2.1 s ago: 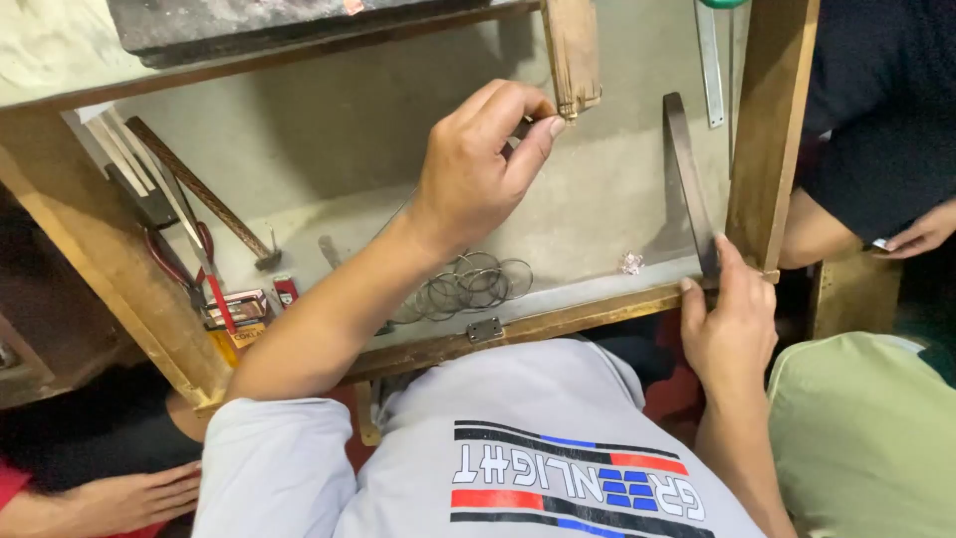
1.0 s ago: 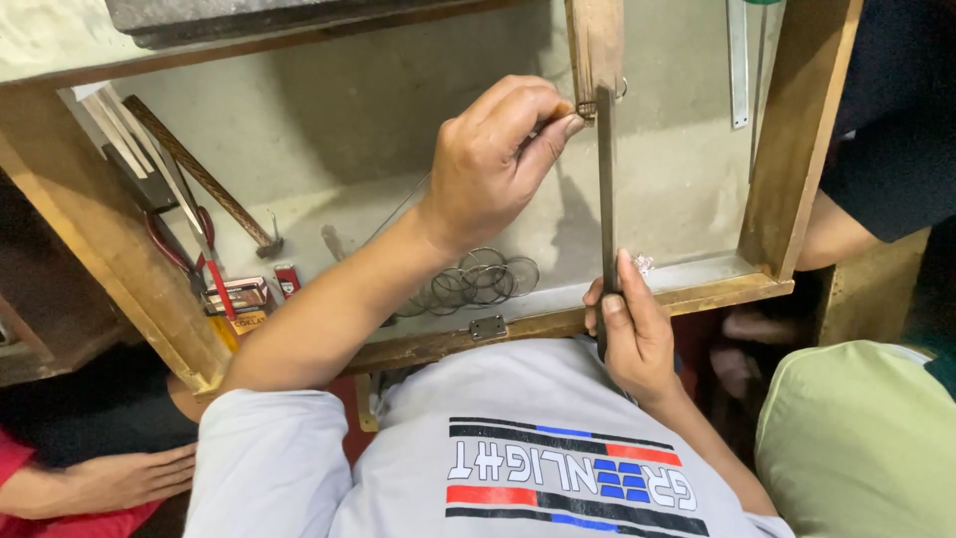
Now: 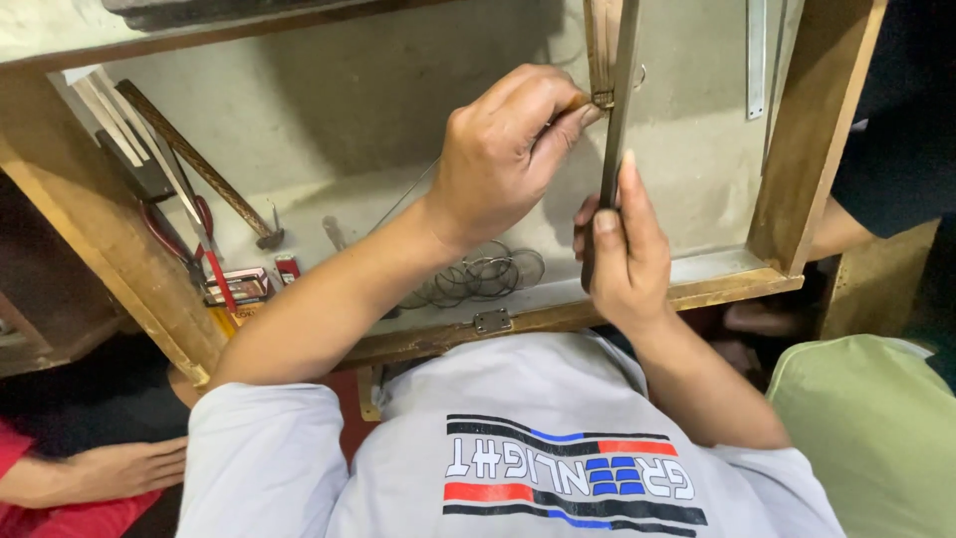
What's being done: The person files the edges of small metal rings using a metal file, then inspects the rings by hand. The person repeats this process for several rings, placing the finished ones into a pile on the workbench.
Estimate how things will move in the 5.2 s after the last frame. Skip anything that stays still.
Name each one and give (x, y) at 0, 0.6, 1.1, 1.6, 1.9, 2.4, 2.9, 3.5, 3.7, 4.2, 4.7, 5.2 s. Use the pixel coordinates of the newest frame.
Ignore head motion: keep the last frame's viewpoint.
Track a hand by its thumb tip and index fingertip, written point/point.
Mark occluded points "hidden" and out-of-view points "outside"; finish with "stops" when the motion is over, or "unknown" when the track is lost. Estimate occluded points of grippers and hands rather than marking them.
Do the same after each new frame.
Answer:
long flat metal file: (614, 138) (615, 122) (612, 139) (610, 144) (617, 87) (773, 172) (738, 201) (804, 163) (727, 106) (626, 122) (611, 124) (611, 123)
thin open metal ring: (608, 90) (608, 84) (608, 79) (600, 90) (600, 96) (610, 120) (655, 278) (647, 231) (617, 152) (599, 94) stops
left hand: (587, 103)/(570, 119) (587, 103)/(567, 118) (588, 100)/(567, 118) (587, 101)/(562, 119) (574, 105)/(562, 116) (586, 127)/(585, 130) (618, 265)/(614, 266) (617, 218)/(610, 218) (586, 156)/(577, 162) (585, 104)/(572, 108) (585, 97)/(568, 116) (583, 100)/(564, 118)
right hand: (605, 218)/(630, 163) (604, 207)/(627, 152) (599, 228)/(622, 180) (596, 235)/(617, 190) (602, 158)/(638, 95) (708, 289)/(750, 236) (735, 283)/(754, 236) (691, 252)/(718, 227) (653, 140)/(681, 149) (612, 211)/(631, 150) (593, 210)/(625, 155) (591, 212)/(622, 160)

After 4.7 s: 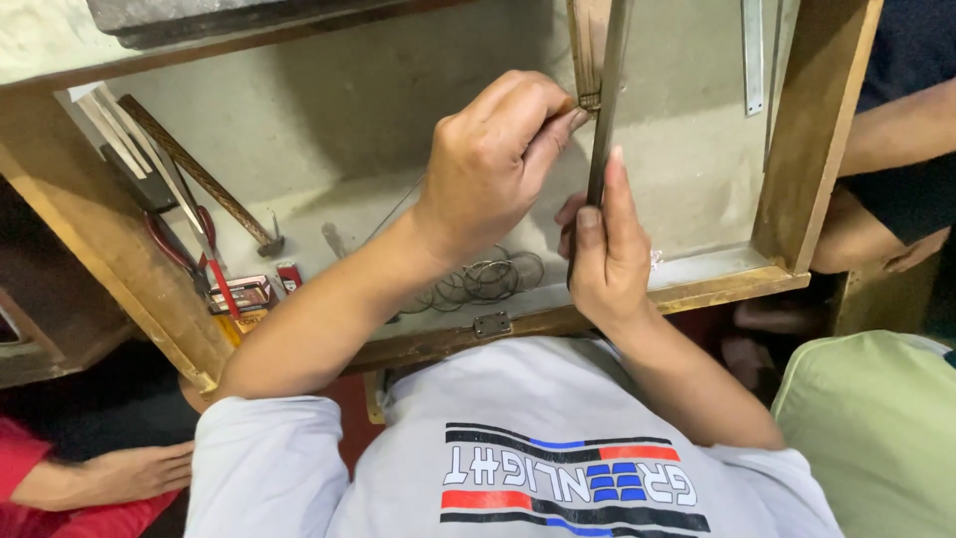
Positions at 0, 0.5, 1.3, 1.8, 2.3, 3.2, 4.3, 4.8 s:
long flat metal file: (603, 129) (603, 128) (783, 168) (759, 196) (794, 206) (680, 69) (668, 69) (606, 138)
thin open metal ring: (589, 102) (589, 102) (611, 140) (643, 253) (660, 320) (597, 98) stops
left hand: (572, 105)/(556, 125) (570, 107)/(551, 126) (583, 149)/(573, 162) (618, 246)/(612, 250) (643, 280)/(644, 280) (563, 114)/(562, 108) (576, 109)/(564, 112) (579, 111)/(559, 115)
right hand: (588, 214)/(618, 159) (586, 217)/(614, 164) (733, 275)/(780, 214) (738, 283)/(765, 229) (744, 289)/(796, 233) (632, 90)/(657, 81) (632, 86)/(625, 95) (588, 219)/(623, 165)

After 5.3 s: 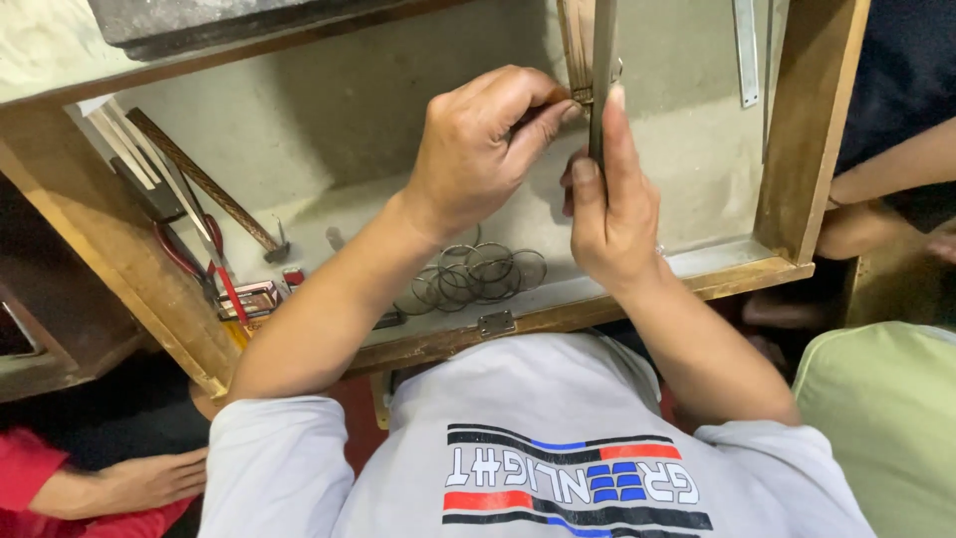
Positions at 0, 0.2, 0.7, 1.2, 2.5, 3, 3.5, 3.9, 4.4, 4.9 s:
long flat metal file: (602, 81) (600, 79) (602, 56) (604, 59) (740, 186) (745, 215) stops
thin open metal ring: (587, 87) (587, 82) (585, 94) (586, 96) (650, 292) (652, 307) (647, 327) stops
left hand: (569, 105)/(549, 113) (569, 101)/(545, 113) (570, 102)/(555, 111) (570, 103)/(555, 115) (613, 260)/(614, 263) (620, 342)/(624, 328) (616, 354)/(633, 344) (623, 359)/(637, 349) (630, 363)/(641, 354) (627, 353)/(639, 345)
right hand: (588, 168)/(620, 105) (586, 165)/(615, 103) (583, 140)/(620, 81) (585, 143)/(621, 82) (729, 247)/(761, 200) (664, 327)/(682, 305) (671, 339)/(679, 321) (681, 345)/(685, 322) stops

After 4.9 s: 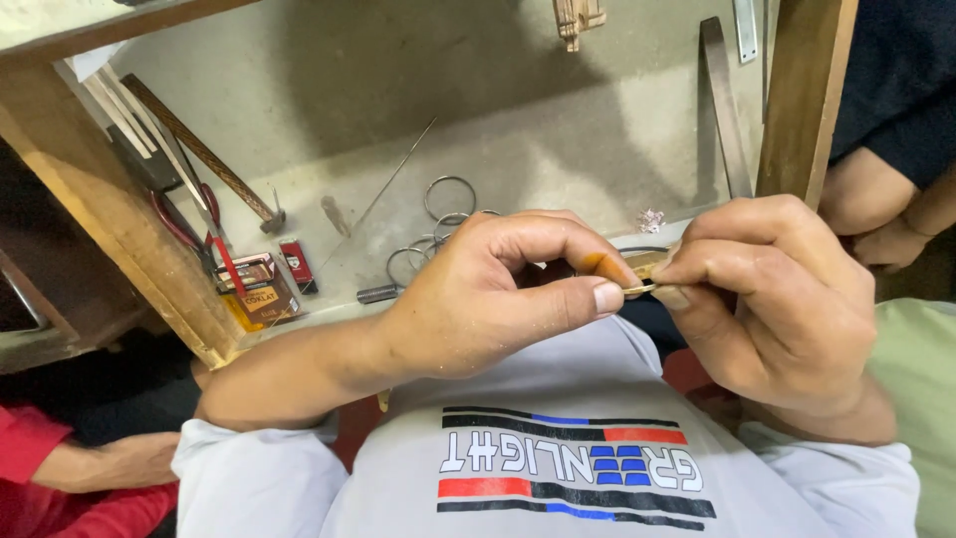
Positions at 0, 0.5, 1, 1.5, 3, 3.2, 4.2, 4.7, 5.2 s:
long flat metal file: (729, 138) (729, 138) (729, 138) (729, 138) (729, 138) (729, 138) (729, 138) (756, 95) outside
thin open metal ring: (642, 271) (640, 265) (641, 249) (621, 266) (632, 266) (634, 235) (570, 38) stops
left hand: (615, 295)/(627, 288) (617, 283)/(632, 277) (619, 257)/(636, 246) (615, 250)/(620, 254) (618, 249)/(628, 254) (610, 216)/(628, 220) (550, 54)/(548, 45) stops
right hand: (673, 284)/(671, 262) (669, 272)/(667, 257) (669, 241)/(672, 229) (670, 225)/(654, 195) (667, 227)/(657, 215) (673, 197)/(659, 185) (667, 101)/(689, 54) (712, 228)/(751, 165) (629, 15)/outside

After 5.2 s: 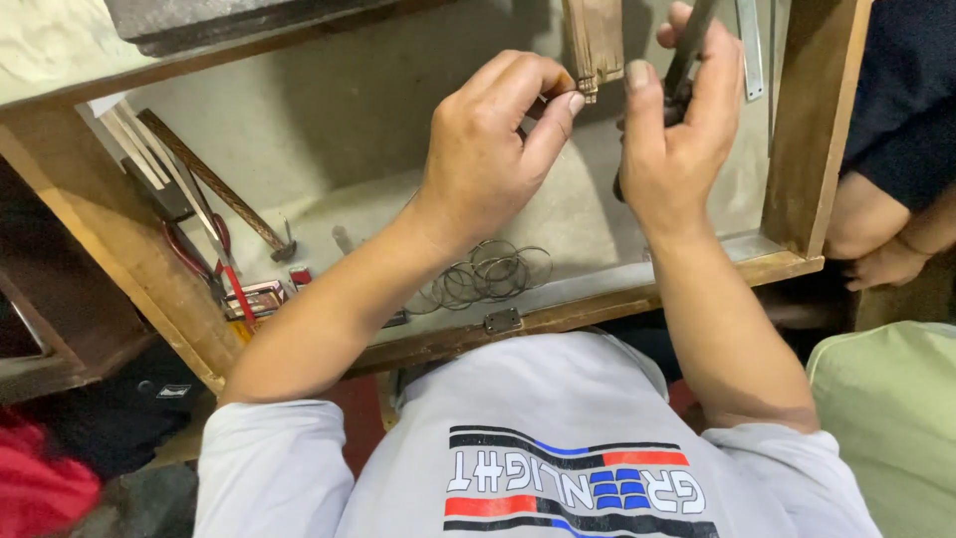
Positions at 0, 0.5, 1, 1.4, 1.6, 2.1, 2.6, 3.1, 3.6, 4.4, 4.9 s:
long flat metal file: (684, 54) (604, 135) (606, 78) (606, 60) (602, 102) (604, 77) (607, 59) (780, 151) (737, 183) (742, 190) (742, 190)
thin open metal ring: (592, 85) (593, 82) (587, 84) (587, 85) (586, 85) (589, 80) (587, 83) (598, 99) (671, 244) (678, 293) (663, 339)
left hand: (569, 97)/(562, 100) (573, 89)/(558, 97) (567, 90)/(554, 102) (564, 93)/(550, 104) (566, 89)/(552, 104) (566, 90)/(551, 101) (565, 90)/(549, 105) (576, 124)/(565, 130) (626, 227)/(618, 231) (636, 288)/(633, 281) (631, 351)/(643, 348)
right hand: (645, 68)/(678, 14) (590, 220)/(616, 167) (591, 157)/(630, 89) (592, 145)/(628, 75) (588, 183)/(620, 123) (591, 161)/(625, 95) (590, 142)/(624, 77) (719, 246)/(782, 188) (743, 260)/(752, 202) (711, 302)/(717, 273) (684, 344)/(689, 328)

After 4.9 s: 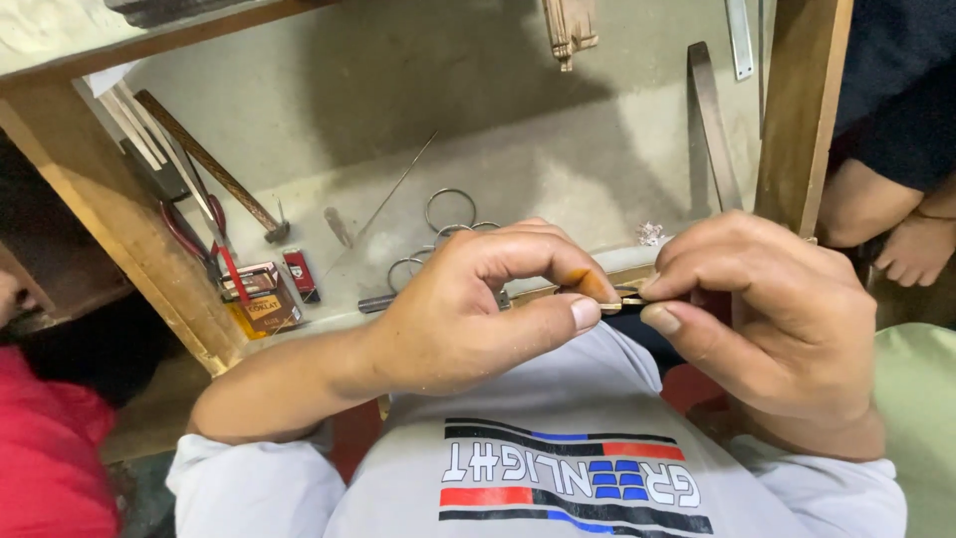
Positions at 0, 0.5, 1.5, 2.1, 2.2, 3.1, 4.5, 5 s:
thin open metal ring: (627, 299) (623, 312) (618, 301) (615, 265) (559, 276) (613, 295) (613, 304) (600, 290)
left hand: (593, 308)/(606, 306) (594, 321)/(611, 310) (591, 320)/(609, 310) (589, 271)/(605, 267) (571, 248)/(583, 251) (587, 275)/(606, 273) (580, 284)/(603, 290) (577, 280)/(594, 269)
right hand: (649, 305)/(655, 290) (652, 315)/(654, 303) (646, 304)/(649, 300) (642, 276)/(640, 253) (687, 229)/(666, 191) (641, 252)/(633, 234) (632, 252)/(627, 249) (619, 247)/(615, 243)

